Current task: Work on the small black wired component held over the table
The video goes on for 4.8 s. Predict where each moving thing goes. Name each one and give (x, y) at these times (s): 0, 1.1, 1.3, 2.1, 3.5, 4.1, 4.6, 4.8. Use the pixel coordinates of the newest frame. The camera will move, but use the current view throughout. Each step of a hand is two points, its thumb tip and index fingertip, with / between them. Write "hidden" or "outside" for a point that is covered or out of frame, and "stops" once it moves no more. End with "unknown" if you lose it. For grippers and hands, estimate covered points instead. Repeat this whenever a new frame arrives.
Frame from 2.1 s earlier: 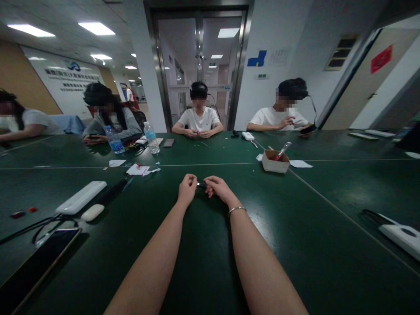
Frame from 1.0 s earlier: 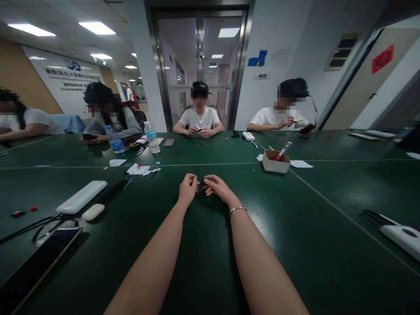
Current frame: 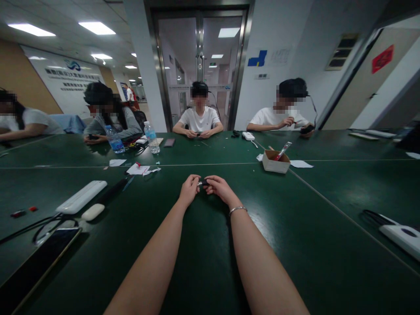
left hand: (199, 178)/(201, 179) (202, 182)/(201, 181) (199, 178)/(198, 180) (201, 179)/(200, 185) (199, 177)/(197, 190) (203, 181)/(201, 184) (200, 179)/(200, 178) (201, 179)/(201, 179)

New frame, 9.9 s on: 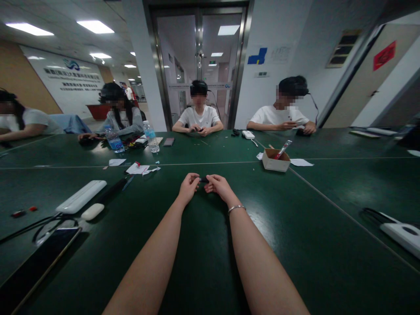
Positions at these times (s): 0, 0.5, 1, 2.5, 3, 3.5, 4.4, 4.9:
right hand: (205, 176)/(206, 179) (205, 176)/(206, 179) (205, 176)/(206, 179) (203, 186)/(203, 178) (203, 184)/(203, 178) stops

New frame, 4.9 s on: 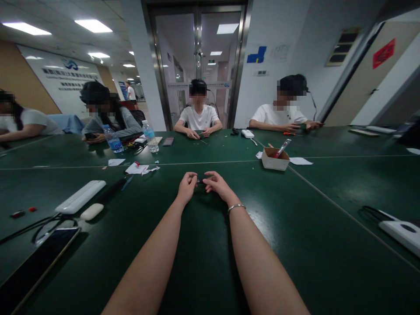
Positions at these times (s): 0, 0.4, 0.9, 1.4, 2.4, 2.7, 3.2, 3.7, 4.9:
left hand: (196, 177)/(197, 176) (197, 177)/(197, 176) (197, 176)/(196, 175) (196, 175)/(200, 178) (198, 180)/(200, 176) (198, 179)/(200, 176) (199, 177)/(199, 178) (191, 173)/(194, 179) (195, 175)/(195, 187)

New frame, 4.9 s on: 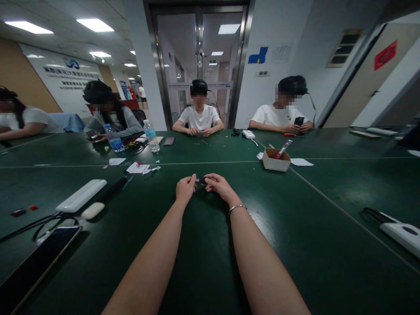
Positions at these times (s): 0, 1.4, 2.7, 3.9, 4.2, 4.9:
left hand: (196, 174)/(196, 186) (198, 177)/(199, 176) stops

